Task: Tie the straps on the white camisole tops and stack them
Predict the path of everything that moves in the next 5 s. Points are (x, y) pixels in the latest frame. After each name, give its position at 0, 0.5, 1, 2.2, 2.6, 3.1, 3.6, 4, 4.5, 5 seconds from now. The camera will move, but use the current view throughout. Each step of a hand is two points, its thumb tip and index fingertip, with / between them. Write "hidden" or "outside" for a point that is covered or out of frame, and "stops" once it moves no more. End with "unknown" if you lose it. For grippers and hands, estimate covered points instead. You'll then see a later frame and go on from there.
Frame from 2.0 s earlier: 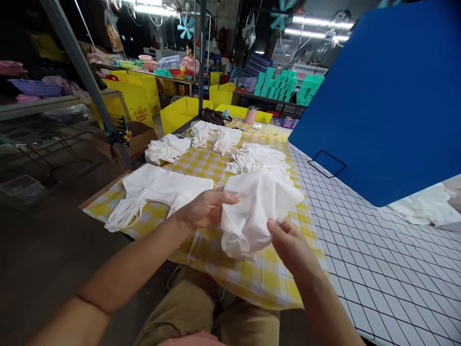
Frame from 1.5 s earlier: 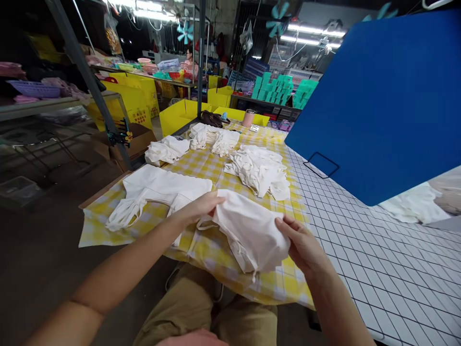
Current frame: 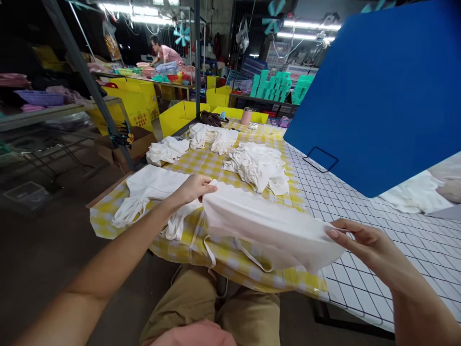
white camisole top: (270, 231) (303, 235) (253, 237) (253, 220) stops
left hand: (220, 189)/(211, 193) (181, 142)/(170, 160) (227, 197)/(222, 204) (231, 232)/(235, 217) (236, 223)/(237, 212) (231, 229)/(230, 209) (255, 243)/(262, 226) (274, 255)/(282, 239) (273, 256)/(280, 241) (318, 297)/(332, 278)

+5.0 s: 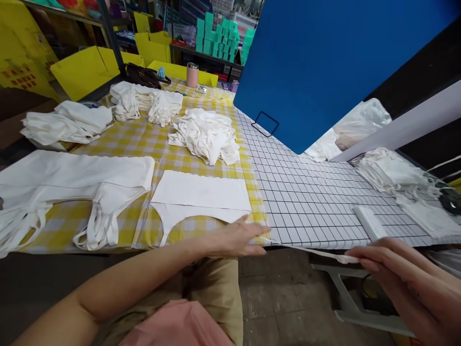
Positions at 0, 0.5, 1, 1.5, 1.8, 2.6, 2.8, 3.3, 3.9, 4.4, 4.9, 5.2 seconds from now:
white camisole top: (202, 197) (202, 198) (202, 198) (199, 197) (198, 195) (198, 195) (198, 195) (198, 194) (202, 197) (203, 201) (198, 202) (190, 203)
left hand: (262, 251)/(272, 231) (271, 239)/(275, 250) (251, 227)/(255, 239) (229, 214)/(230, 208) (224, 206)/(222, 206) (224, 203)/(225, 204) (223, 202)/(224, 205) (221, 207)/(225, 207) (218, 212)/(228, 207) (177, 212)/(192, 200) (173, 232)/(183, 216) (175, 232)/(178, 218)

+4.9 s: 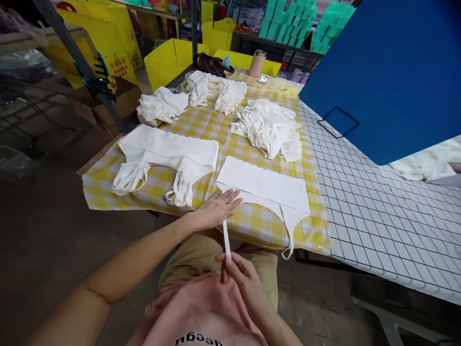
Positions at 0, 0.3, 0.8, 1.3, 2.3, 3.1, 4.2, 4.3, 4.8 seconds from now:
white camisole top: (263, 190) (261, 190) (249, 183) (253, 180) (262, 180) (266, 187) stops
left hand: (231, 212)/(241, 201) (233, 212)/(238, 201) (241, 215)/(244, 217) (239, 218)/(241, 219) (256, 193)/(248, 211) (245, 187)/(245, 189) (244, 185)/(243, 188) (244, 186)/(242, 188) (237, 188)/(245, 192)
right hand: (226, 255)/(218, 256) (258, 286)/(243, 282) (261, 185)/(262, 176) (266, 166)/(263, 172) (252, 197)/(246, 189) (254, 189)/(251, 190) (251, 185)/(244, 187) (250, 185)/(243, 187) (259, 198)/(252, 196)

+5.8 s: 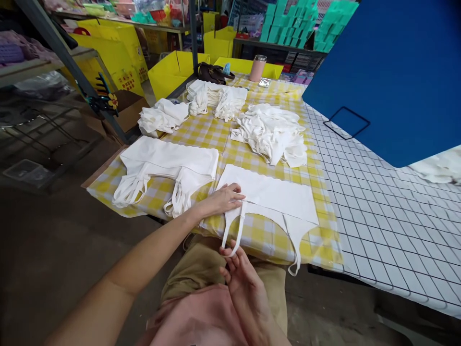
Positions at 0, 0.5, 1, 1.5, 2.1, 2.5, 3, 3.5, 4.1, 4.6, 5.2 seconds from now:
white camisole top: (267, 199) (268, 199) (266, 200) (268, 199) (319, 145) (268, 215) (269, 220) (339, 233) (306, 159) (288, 125) (119, 147)
left hand: (241, 204)/(246, 202) (241, 214)/(247, 199) (232, 169)/(226, 165) (230, 170)/(232, 166) (243, 128)/(245, 125) (208, 210)/(217, 215) (208, 212)/(219, 215) (209, 161)/(206, 171) (215, 100)/(211, 114) (176, 49)/(182, 71) outside
right hand: (242, 257)/(235, 245) (242, 253)/(236, 244) (311, 192)/(315, 197) (305, 196)/(311, 196) (378, 160)/(379, 161) (322, 249)/(314, 246) (335, 257)/(323, 252) (459, 240)/outside (438, 145)/(426, 153) outside (233, 85)/(280, 137)

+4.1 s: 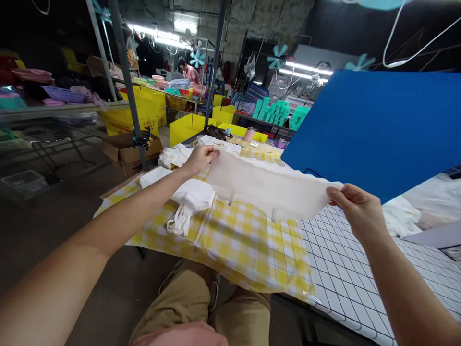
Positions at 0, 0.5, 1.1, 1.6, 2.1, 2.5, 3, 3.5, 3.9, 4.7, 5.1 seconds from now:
white camisole top: (268, 187) (256, 169) (178, 165) (179, 189) (182, 188) (184, 187) (182, 177) (180, 183) stops
white camisole top: hidden hidden hidden hidden hidden hidden (257, 186) (234, 227) (230, 228) (251, 239) (256, 241)
left hand: (223, 152)/(219, 159) (209, 129)/(208, 137) (118, 114)/(120, 121) (159, 166)/(156, 171) (161, 165)/(157, 168) (162, 164)/(157, 166) (193, 184)/(194, 181) (234, 217)/(233, 218) (223, 197)/(219, 202) (236, 252)/(235, 247) (266, 230)/(259, 235)
right hand: (325, 188)/(328, 194) (319, 159)/(323, 168) (235, 153)/(251, 172) (212, 187)/(214, 191) (213, 186)/(213, 190) (219, 183)/(221, 184) (258, 188)/(261, 194) (230, 239)/(234, 251) (252, 216)/(249, 218) (266, 244)/(268, 256) (268, 235)/(262, 228)

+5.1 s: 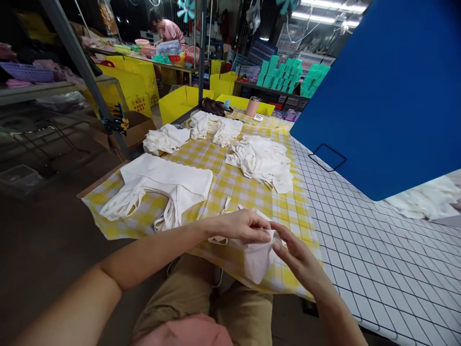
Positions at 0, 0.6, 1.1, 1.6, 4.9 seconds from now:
white camisole top: (258, 250) (266, 232) (282, 236) (263, 221) hidden
left hand: (270, 239)/(262, 243) (229, 198)/(224, 196) (232, 183)/(236, 183) (258, 179)/(255, 178) unknown
right hand: (274, 242)/(266, 230) (326, 228)/(322, 226) (351, 236)/(345, 238) (302, 211)/(297, 217) unknown

